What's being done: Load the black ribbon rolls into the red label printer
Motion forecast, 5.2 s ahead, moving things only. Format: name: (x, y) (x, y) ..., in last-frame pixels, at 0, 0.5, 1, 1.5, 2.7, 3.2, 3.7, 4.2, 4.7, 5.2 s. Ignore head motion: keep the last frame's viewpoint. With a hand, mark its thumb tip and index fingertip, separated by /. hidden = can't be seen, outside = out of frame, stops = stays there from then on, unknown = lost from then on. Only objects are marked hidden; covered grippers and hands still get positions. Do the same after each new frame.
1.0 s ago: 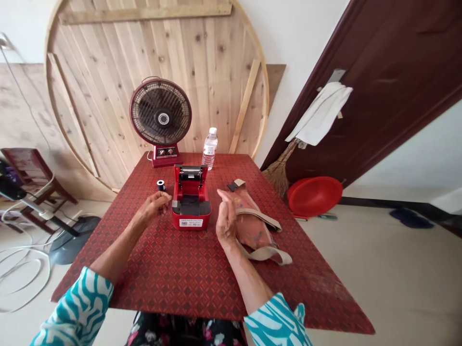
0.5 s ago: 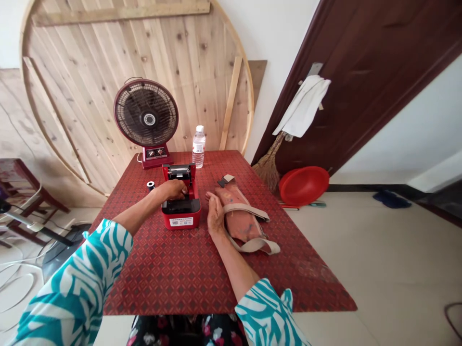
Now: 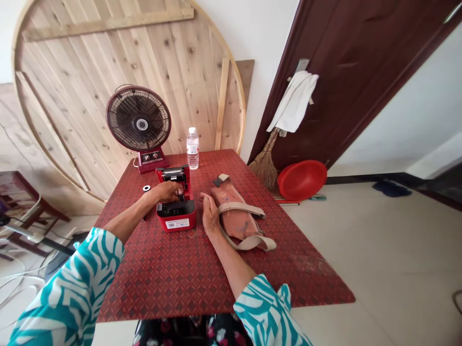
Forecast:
black ribbon roll with white core: hidden (123, 189) (136, 201) hidden (135, 201) stops
left hand: (177, 201)/(182, 196) (128, 191)/(123, 185) (138, 195)/(139, 188) (147, 188)/(148, 184) (179, 201)/(183, 196) (177, 210)/(181, 207) (178, 219)/(180, 213) (177, 220)/(180, 212) (178, 222)/(173, 203) (154, 210)/(154, 205)
right hand: (206, 198)/(200, 194) (206, 199)/(201, 195) (206, 198)/(201, 195) (205, 197)/(199, 194) (203, 200)/(196, 197) (202, 200)/(197, 197) (191, 168)/(187, 164) (193, 202)/(185, 195) (192, 206)/(184, 196) (182, 211)/(175, 200)

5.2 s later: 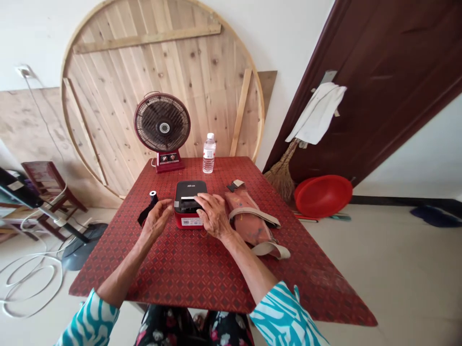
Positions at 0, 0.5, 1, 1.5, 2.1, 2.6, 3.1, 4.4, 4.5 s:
black ribbon roll with white core: hidden hidden hidden hidden hidden (194, 187) (167, 186) (167, 190) (167, 190)
left hand: (173, 206)/(171, 202) (178, 204)/(174, 203) (177, 205)/(173, 202) (177, 200)/(174, 199) (191, 201)/(195, 200) (190, 192)/(196, 183) (165, 189)/(165, 184) (153, 198)/(156, 194) unknown
right hand: (198, 210)/(192, 199) (195, 223)/(189, 212) (195, 224)/(189, 213) (214, 211)/(207, 199) (222, 205)/(214, 197) stops

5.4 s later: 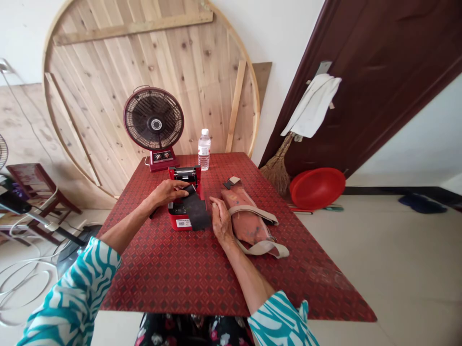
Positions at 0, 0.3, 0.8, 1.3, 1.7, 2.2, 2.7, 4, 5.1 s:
left hand: (187, 194)/(191, 188) (186, 198)/(192, 193) (185, 200)/(190, 198) (187, 201)/(193, 200) (190, 214)/(193, 212) (184, 219)/(188, 211) (182, 218)/(177, 202) (171, 203)/(168, 203) (171, 204)/(167, 203)
right hand: (215, 205)/(208, 199) (214, 205)/(208, 199) (215, 205)/(208, 199) (215, 200)/(209, 195) (204, 164)/(199, 161) (206, 197)/(199, 190) (206, 205)/(198, 196) (210, 202)/(204, 197) (209, 201)/(203, 196)

